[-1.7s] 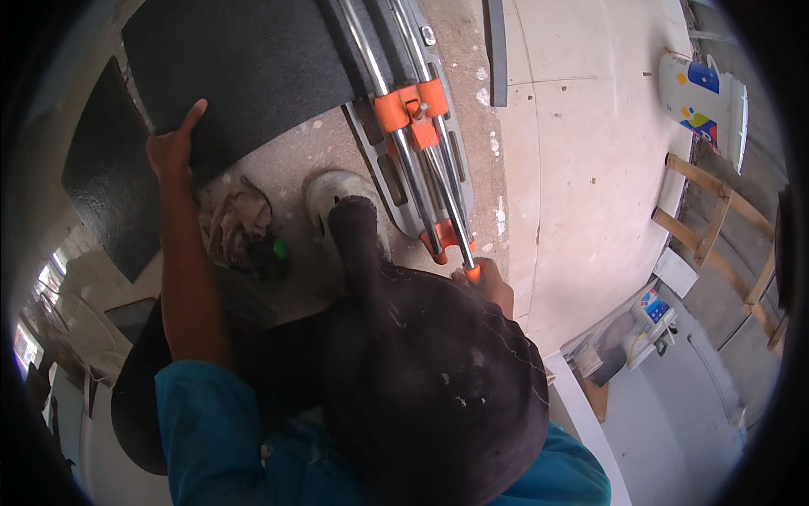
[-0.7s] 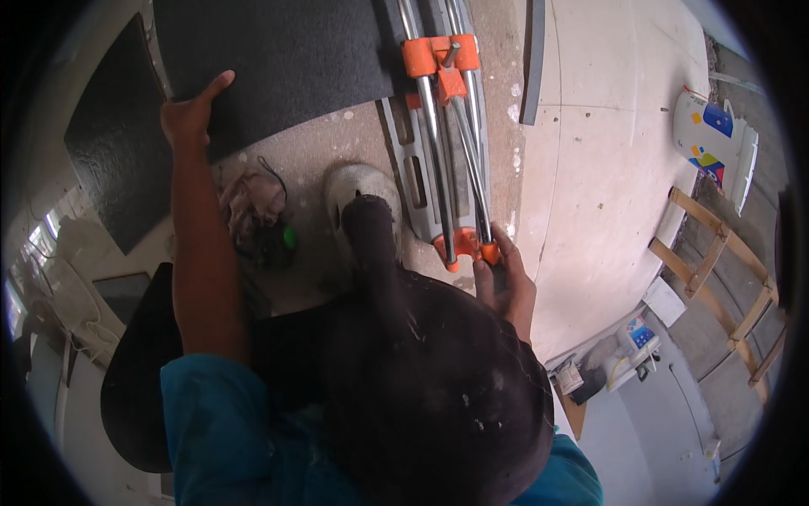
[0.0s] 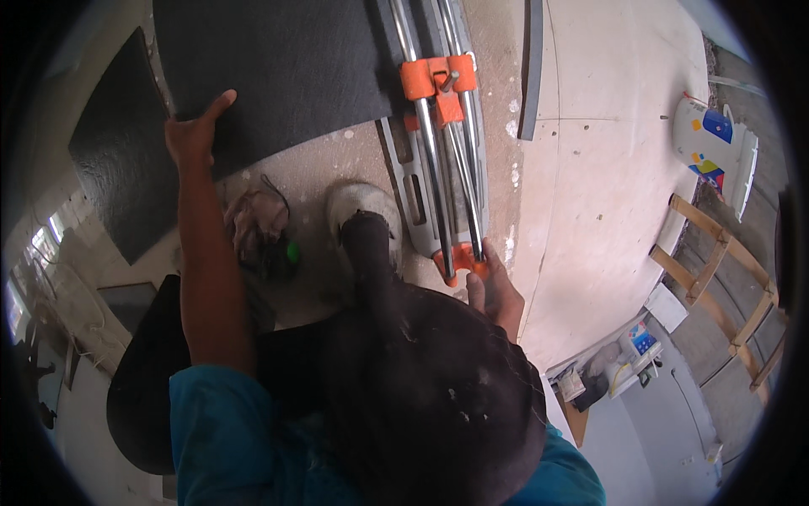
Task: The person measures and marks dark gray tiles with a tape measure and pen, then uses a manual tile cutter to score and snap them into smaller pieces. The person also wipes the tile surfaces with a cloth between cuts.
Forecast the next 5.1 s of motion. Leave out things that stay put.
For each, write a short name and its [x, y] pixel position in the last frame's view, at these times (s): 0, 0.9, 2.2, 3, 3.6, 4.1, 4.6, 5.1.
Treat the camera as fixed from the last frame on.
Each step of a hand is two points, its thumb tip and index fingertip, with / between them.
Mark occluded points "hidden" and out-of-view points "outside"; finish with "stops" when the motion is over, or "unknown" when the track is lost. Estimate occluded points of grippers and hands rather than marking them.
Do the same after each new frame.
dark gray square tile: [278, 73] [287, 49] [285, 30] stops
tile cutter's sliding lever with orange and black grip: [479, 263] outside outside outside outside outside outside outside
left hand: [232, 96]/[182, 112] [241, 96]/[182, 97] stops
right hand: [473, 275]/[487, 243] outside outside outside outside outside outside outside

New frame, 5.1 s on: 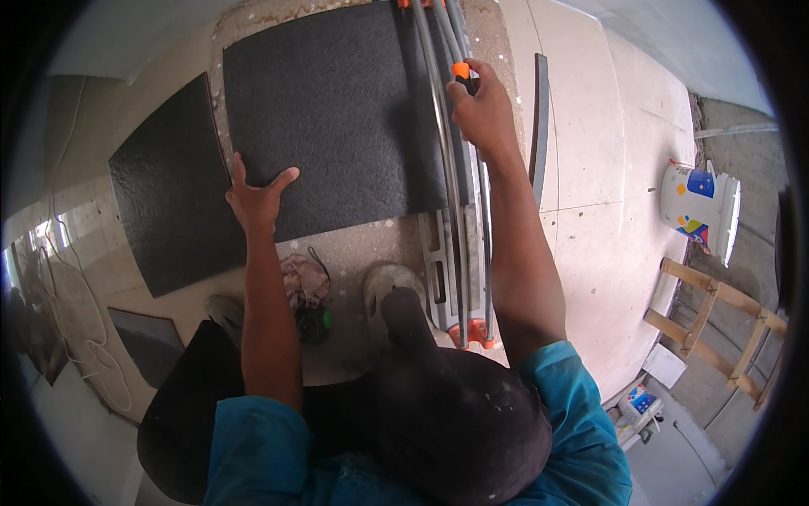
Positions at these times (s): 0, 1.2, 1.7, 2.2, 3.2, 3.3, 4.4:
dark gray square tile: [332, 116] [331, 117] [331, 129] [269, 172] [126, 301] [130, 283] [176, 323]
left hand: [297, 173]/[237, 160] [257, 161]/[238, 178] [224, 170]/[236, 184] [178, 217]/[191, 215] [168, 367]/[174, 364] [173, 367]/[174, 372] [183, 386]/[189, 379]
right hand: [455, 85]/[466, 69] [456, 72]/[457, 84] [467, 78]/[472, 85] [470, 92]/[475, 83] [106, 237]/[129, 223] [98, 238]/[120, 224] [152, 283]/[171, 279]

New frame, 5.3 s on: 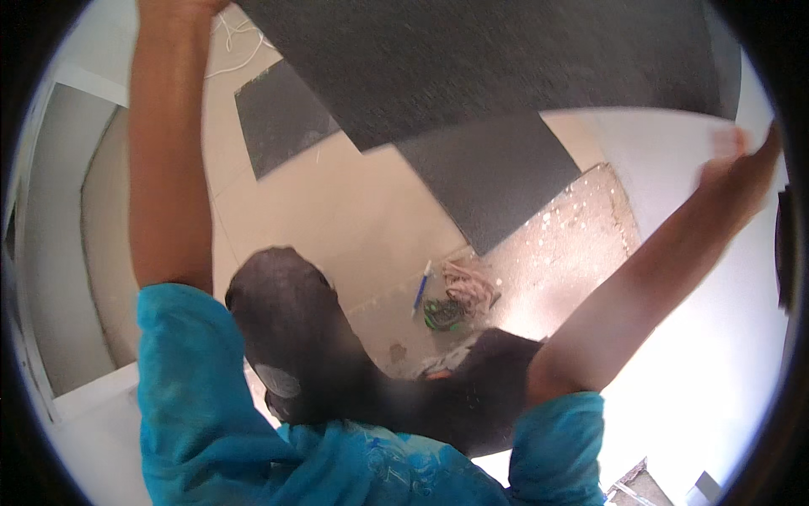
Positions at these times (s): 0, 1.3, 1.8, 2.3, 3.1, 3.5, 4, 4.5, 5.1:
dark gray square tile: [493, 57] [359, 220] [356, 217] stops

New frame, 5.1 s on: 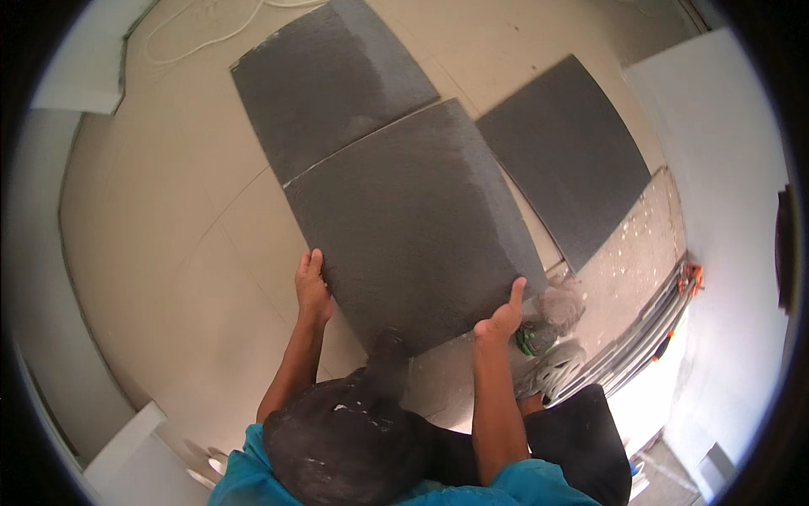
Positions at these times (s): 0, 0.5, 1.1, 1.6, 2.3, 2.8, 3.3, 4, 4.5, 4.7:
dark gray square tile: [411, 225] [353, 117] [335, 90] [327, 91] [319, 102] [341, 109] [325, 96] [343, 82] [397, 66] [397, 66]
left hand: [315, 248]/[322, 245] [250, 144]/[250, 155] [243, 110]/[243, 117] [242, 111]/[237, 115] [238, 141]/[235, 139] [269, 168]/[268, 171] [261, 167]/[258, 170] [256, 175]/[252, 175] [237, 246]/[220, 242] [243, 221]/[228, 220]
right hand: [524, 277]/[506, 277] [462, 125]/[448, 143] [413, 89]/[424, 112] [410, 106]/[405, 121] [443, 107]/[450, 99] [448, 100]/[452, 94] [440, 97]/[441, 92] [548, 157]/[550, 151] [616, 291]/[616, 283] [621, 294]/[624, 287]

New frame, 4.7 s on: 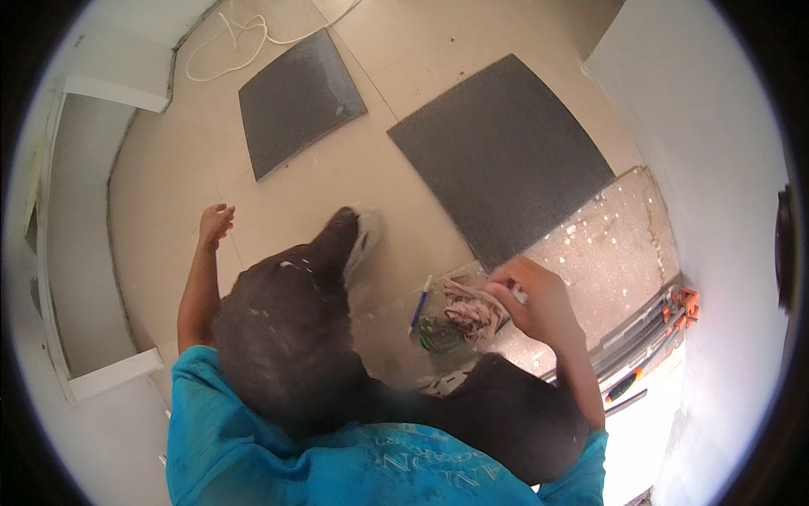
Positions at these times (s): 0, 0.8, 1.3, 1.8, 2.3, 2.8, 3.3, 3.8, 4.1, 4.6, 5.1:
dark gray square tile: [297, 101] [309, 111] [307, 114] [306, 121] [289, 125] [300, 120] [304, 101] [309, 87] stops
crumpled pinkish cloth: [471, 309] [471, 309] [471, 309] [471, 309] [471, 309] [471, 309] [471, 309] [471, 309] [514, 286] [551, 261] [594, 166]
left hand: [232, 205]/[226, 205] [239, 109]/[231, 111] [238, 101]/[239, 100] [236, 100]/[237, 103] [231, 94]/[231, 98] [233, 95]/[234, 98] [253, 181]/[248, 182] [265, 146]/[255, 137] [467, 219]/[495, 199] [496, 210]/[499, 204] [469, 135]/[473, 125]
right hand: [493, 288]/[501, 281] [563, 337]/[568, 334] [583, 354]/[587, 357] [591, 354]/[594, 357] [583, 348]/[589, 357] [578, 341]/[582, 344] [576, 330]/[577, 326] [464, 318]/[499, 285] [523, 297]/[527, 286] [564, 261]/[564, 257] [577, 159]/[597, 156]

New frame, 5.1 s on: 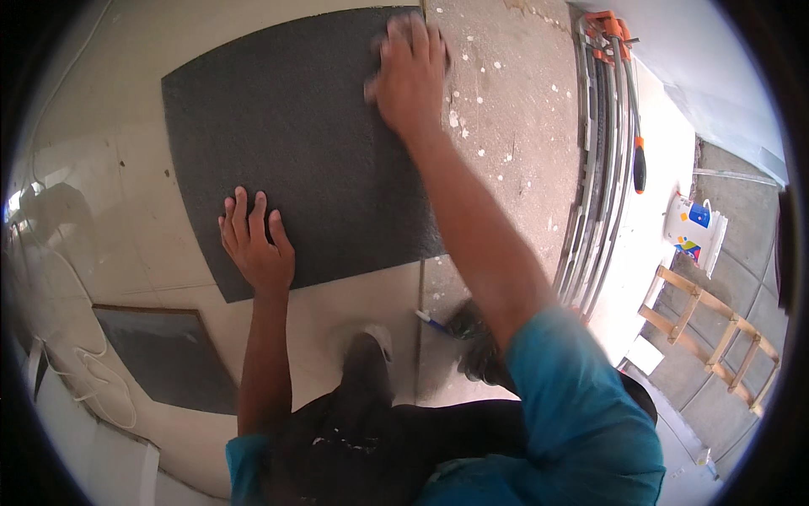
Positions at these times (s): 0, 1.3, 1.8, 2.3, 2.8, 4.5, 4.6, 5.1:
crumpled pinkish cloth: [407, 53] [422, 58] [386, 42] hidden hidden [429, 175] [408, 219] [410, 233]
right hand: [377, 65]/[391, 35] [451, 37]/[457, 30] [382, 46]/[384, 37] [393, 18]/[403, 6] [386, 24]/[401, 18] [407, 187]/[416, 181] [406, 212]/[413, 206] [432, 210]/[447, 196]

